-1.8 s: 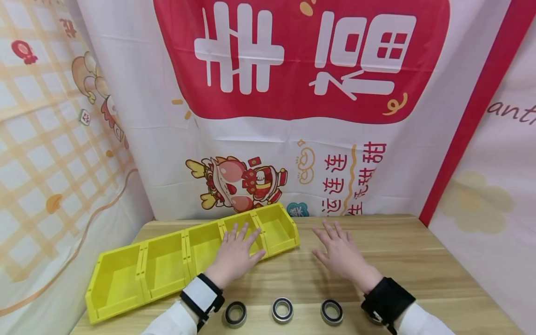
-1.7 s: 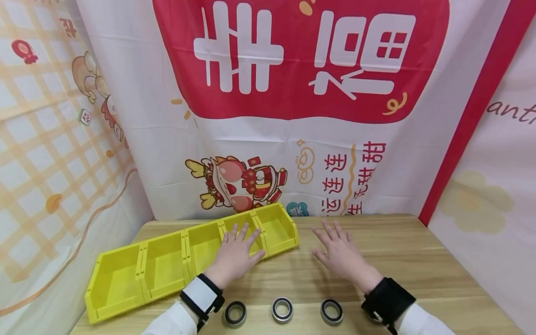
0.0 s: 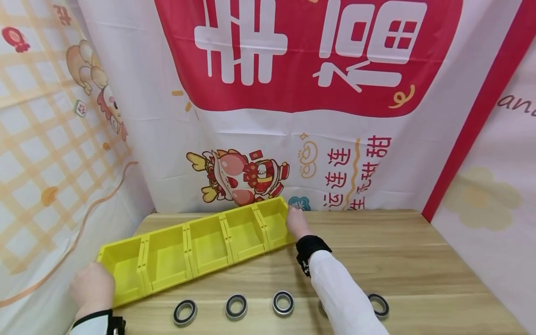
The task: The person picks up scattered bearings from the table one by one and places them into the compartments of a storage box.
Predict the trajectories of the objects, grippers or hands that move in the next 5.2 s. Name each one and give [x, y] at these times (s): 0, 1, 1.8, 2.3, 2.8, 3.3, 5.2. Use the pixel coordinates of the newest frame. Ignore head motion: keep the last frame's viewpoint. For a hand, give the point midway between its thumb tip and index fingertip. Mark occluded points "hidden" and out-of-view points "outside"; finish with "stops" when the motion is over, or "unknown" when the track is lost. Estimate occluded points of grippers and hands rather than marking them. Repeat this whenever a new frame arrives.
yellow five-compartment storage box: [207, 248] [220, 246] [260, 245] [280, 245] [291, 244] [296, 245] [297, 246]
left hand: [95, 276] [112, 268] [163, 252] [186, 243] [199, 237] [202, 237] [202, 239]
right hand: [285, 212] [300, 218] [341, 227] [364, 235] [378, 239] [384, 241] [359, 304]

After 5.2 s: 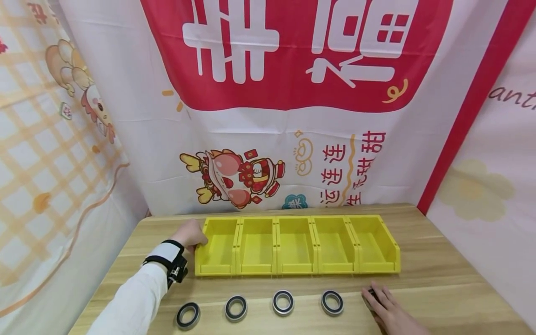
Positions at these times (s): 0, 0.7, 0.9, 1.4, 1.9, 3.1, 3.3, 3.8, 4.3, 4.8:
black and silver ring bearing: [374, 299] [374, 300] [373, 287] [374, 218] [363, 228] [363, 240] stops
right hand: [358, 301] [362, 303] [363, 290] [362, 224] [354, 231] [353, 212] [351, 203] [335, 265] [324, 303] [323, 306]

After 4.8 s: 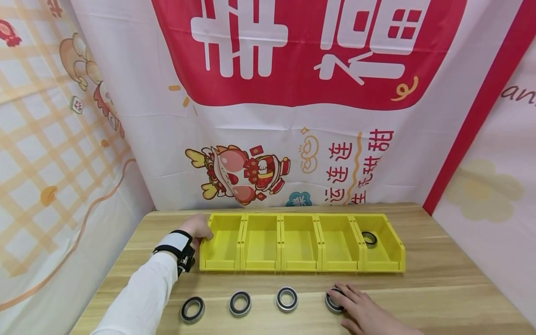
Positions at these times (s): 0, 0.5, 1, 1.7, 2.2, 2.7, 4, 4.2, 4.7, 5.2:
black and silver ring bearing: [336, 300] [334, 300] [334, 298] [333, 222] [329, 227] [328, 238] hidden hidden [329, 239] [329, 239]
right hand: [327, 305] [323, 301] [322, 300] [321, 226] [321, 232] [320, 241] [293, 233] [285, 261] [272, 301] [272, 318]

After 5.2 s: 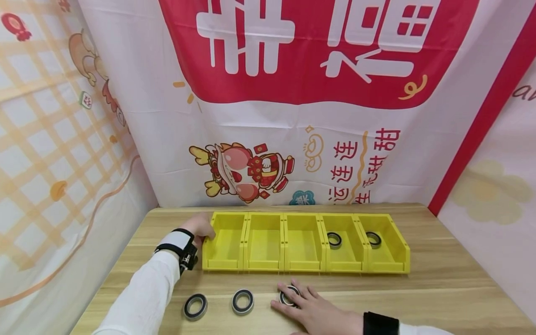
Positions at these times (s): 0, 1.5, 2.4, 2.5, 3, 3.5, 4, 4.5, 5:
black and silver ring bearing: [290, 296] [292, 284] [298, 232] [298, 233] [296, 241] [296, 241] [300, 239] stops
right hand: [275, 318] [283, 293] [291, 238] [291, 240] [291, 244] [290, 243] [269, 226] [231, 278] [222, 315]

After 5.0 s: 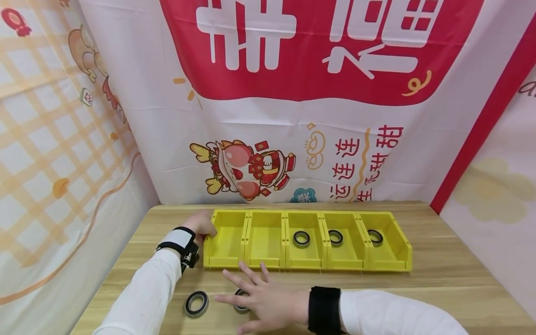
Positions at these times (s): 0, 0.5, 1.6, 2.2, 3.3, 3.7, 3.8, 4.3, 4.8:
black and silver ring bearing: [243, 300] [241, 298] [237, 297] [252, 255] [259, 241] [260, 240] [260, 241] [265, 237] [265, 237]
right hand: [223, 312] [223, 321] [231, 309] [242, 262] [257, 241] [256, 240] [256, 240] [248, 227] [209, 259]

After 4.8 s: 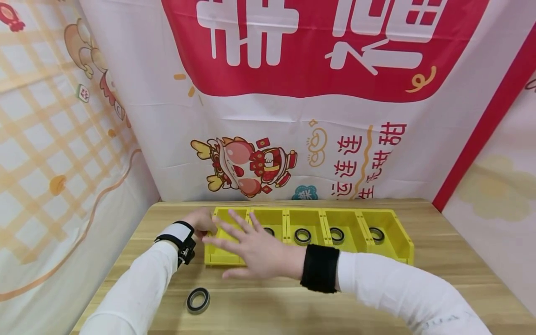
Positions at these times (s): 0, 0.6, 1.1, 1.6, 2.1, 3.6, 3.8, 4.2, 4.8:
black and silver ring bearing: [198, 300] [198, 300] [198, 300] [194, 301] [190, 303] [218, 238] [222, 228] [226, 230] [225, 239]
right hand: [211, 257] [196, 316] [197, 314] [193, 312] [184, 313] [213, 243] [216, 234] [219, 233] [224, 241]

